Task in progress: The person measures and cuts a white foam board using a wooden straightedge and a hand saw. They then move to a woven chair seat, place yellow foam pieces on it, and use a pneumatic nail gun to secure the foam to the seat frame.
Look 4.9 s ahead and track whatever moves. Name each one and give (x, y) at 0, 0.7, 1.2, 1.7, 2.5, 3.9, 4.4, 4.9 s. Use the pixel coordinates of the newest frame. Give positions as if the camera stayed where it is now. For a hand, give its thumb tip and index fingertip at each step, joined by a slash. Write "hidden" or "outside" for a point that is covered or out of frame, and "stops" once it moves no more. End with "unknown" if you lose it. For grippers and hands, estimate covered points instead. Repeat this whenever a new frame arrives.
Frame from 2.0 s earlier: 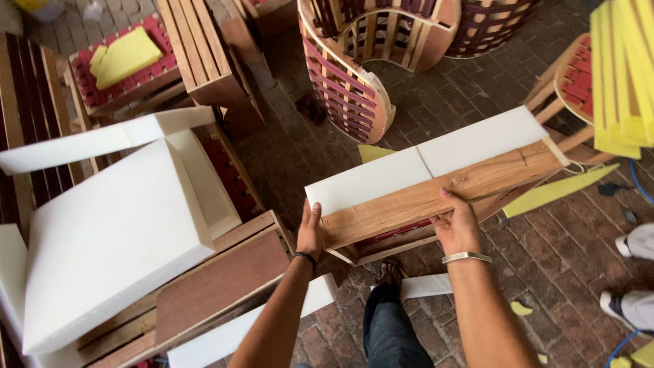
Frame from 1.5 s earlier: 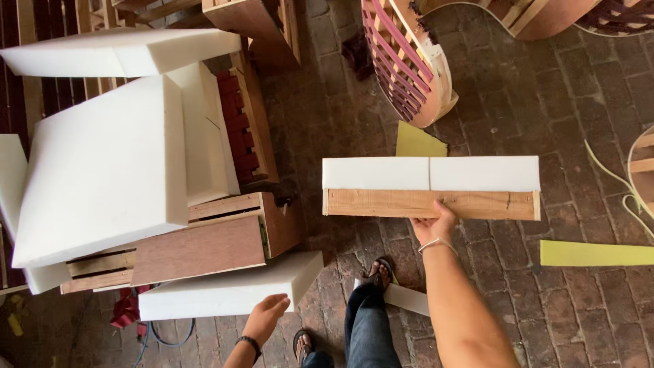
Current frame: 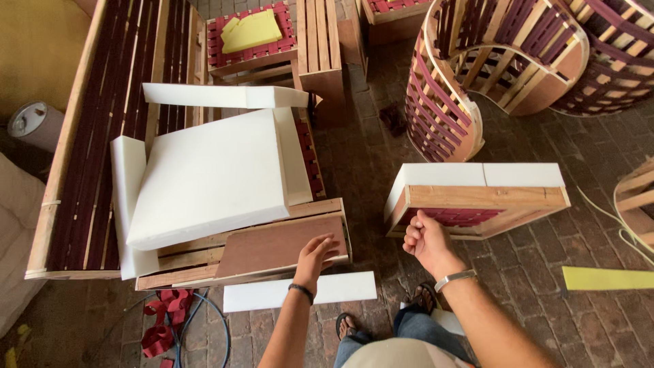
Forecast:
wooden seat frame with white foam: (478, 196) (478, 196) (478, 196) (478, 196) (539, 252) (458, 217) (493, 241) (446, 258)
left hand: (328, 239)/(332, 235) (412, 175)/(455, 178) (491, 165)/(491, 162) (437, 161)/(442, 161) (466, 224)/(454, 224) (444, 224)/(436, 218) (438, 209)/(437, 204) (533, 223)/(540, 222)
right hand: (420, 209)/(422, 226) (526, 167)/(474, 175) (501, 153)/(487, 145) (483, 175)/(481, 139) (576, 244)/(583, 228) (506, 222)/(506, 217) (500, 209)/(493, 202) (575, 239)/(552, 214)

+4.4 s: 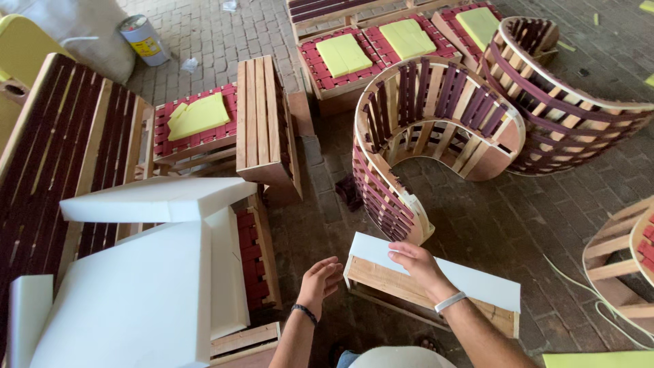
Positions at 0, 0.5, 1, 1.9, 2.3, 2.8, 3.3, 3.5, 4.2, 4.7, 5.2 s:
wooden seat frame with white foam: (434, 285) (395, 312) (395, 312) (395, 312) (395, 312) (395, 312) (395, 312) (395, 312) (395, 312) hidden hidden
left hand: (332, 265)/(336, 258) (399, 268)/(412, 265) (409, 266)/(404, 261) (310, 329)/(304, 331) (264, 324)/(272, 318) (199, 312)/(199, 313) (171, 268)/(171, 268) (174, 244)/(174, 245) (221, 153)/(224, 151) (249, 77)/(253, 77) (302, 49)/(308, 52)
right hand: (391, 254)/(389, 247) (426, 283)/(414, 255) (430, 291)/(438, 248) (320, 352)/(316, 302) (254, 343)/(266, 297) (179, 331)/(209, 289) (150, 274)/(182, 246) (153, 245)/(184, 224) (187, 138)/(223, 131) (235, 59)/(258, 59) (297, 30)/(312, 29)

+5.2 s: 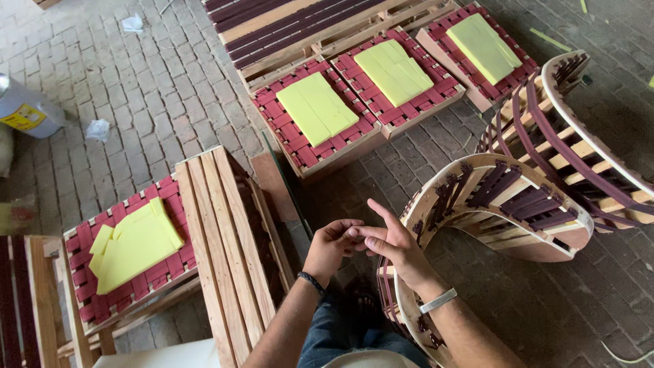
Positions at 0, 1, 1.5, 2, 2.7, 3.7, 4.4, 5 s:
red woven seat frame with yellow foam: (315, 113) (315, 113) (315, 113) (315, 113) (325, 95) (358, 170) (321, 170) (200, 256)
left hand: (355, 228)/(361, 223) (367, 147)/(368, 147) (373, 132)/(376, 130) (381, 120)/(381, 122) (387, 158)/(387, 160) (324, 187)/(329, 187) (280, 153)/(275, 158) (237, 341)/(170, 361)
right hand: (370, 239)/(371, 202) (371, 152)/(382, 125) (387, 149)/(390, 146) (373, 112)/(379, 101) (364, 119)/(368, 122) (402, 163)/(402, 165) (393, 162)/(379, 171) (241, 141)/(231, 168)

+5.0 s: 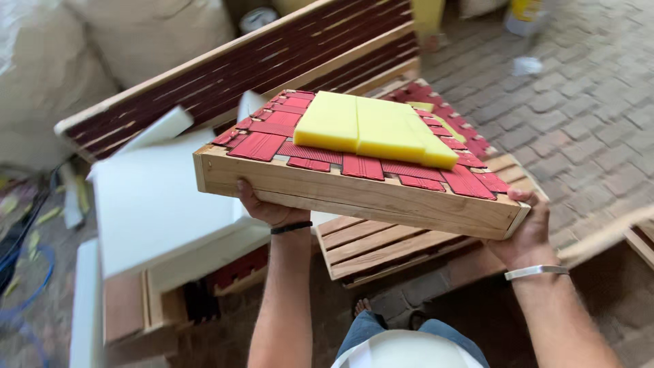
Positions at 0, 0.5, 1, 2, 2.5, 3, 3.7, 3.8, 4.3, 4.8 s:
red woven seat frame with yellow foam: (368, 158) (239, 224) (111, 294) outside outside outside outside outside outside outside
left hand: (237, 184)/(253, 147) (105, 322)/(118, 275) outside outside outside outside outside outside outside outside
right hand: (511, 188)/(479, 179) (359, 186)/(345, 188) (214, 202)/(210, 210) (64, 186)/(62, 197) outside outside outside outside outside outside

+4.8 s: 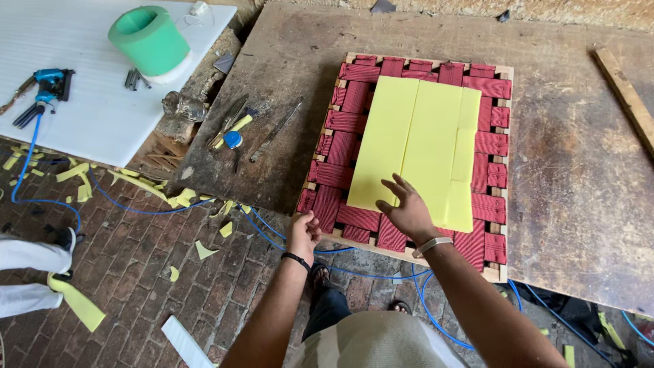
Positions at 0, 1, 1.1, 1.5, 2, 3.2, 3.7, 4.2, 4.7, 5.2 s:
long metal saw blade: (277, 130) (278, 121) (281, 122) (412, 118) (486, 104) (474, 114) (472, 173) (469, 177) outside (478, 111)
tapered yellow foam offcut: hidden hidden hidden hidden hidden hidden hidden (469, 192) (540, 230) (574, 241)
left hand: (309, 215)/(310, 214) (269, 151)/(267, 149) (279, 146)/(282, 146) (402, 173)/(407, 168) (445, 161)/(441, 132) (445, 165)/(442, 135) stops
right hand: (376, 202)/(385, 178) (350, 200)/(369, 162) (350, 202)/(369, 164) (406, 171)/(410, 162) (475, 150)/(484, 138) (464, 158)/(471, 144) (459, 227)/(467, 210) (460, 224)/(467, 208) (622, 208)/(628, 202) (468, 154)/(474, 159)

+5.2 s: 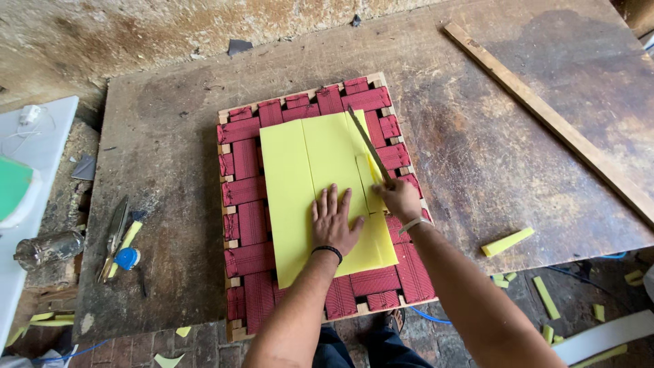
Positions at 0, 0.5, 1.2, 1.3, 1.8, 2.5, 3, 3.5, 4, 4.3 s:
long metal saw blade: (369, 145) (352, 106) (404, 107) (394, 127) (365, 197) (291, 266) (327, 256) (371, 242) (375, 250) (424, 250)
flat yellow foam offcut: (374, 170) (419, 137) stops
thick yellow foam offcut: hidden (367, 132) (485, 107) (477, 111) stops
thin yellow foam strip: hidden hidden hidden hidden hidden (303, 273) (304, 274) (298, 272) (290, 274) (293, 286)
left hand: (360, 218)/(346, 187) (361, 211)/(344, 183) (360, 216)/(344, 187) (361, 217)/(345, 187) (313, 243)/(307, 233) (281, 281)/(280, 285) (280, 285)/(279, 287) (274, 288)/(273, 288) (271, 288)/(270, 289) (275, 305)/(272, 304)
right hand: (379, 188)/(387, 188) (370, 145)/(377, 145) (411, 153)/(408, 153) (408, 176)/(403, 174) (414, 235)/(408, 232) (343, 252)/(341, 248) (372, 242)/(373, 242) (410, 233)/(410, 233) (418, 246)/(417, 247) (470, 247)/(466, 246)

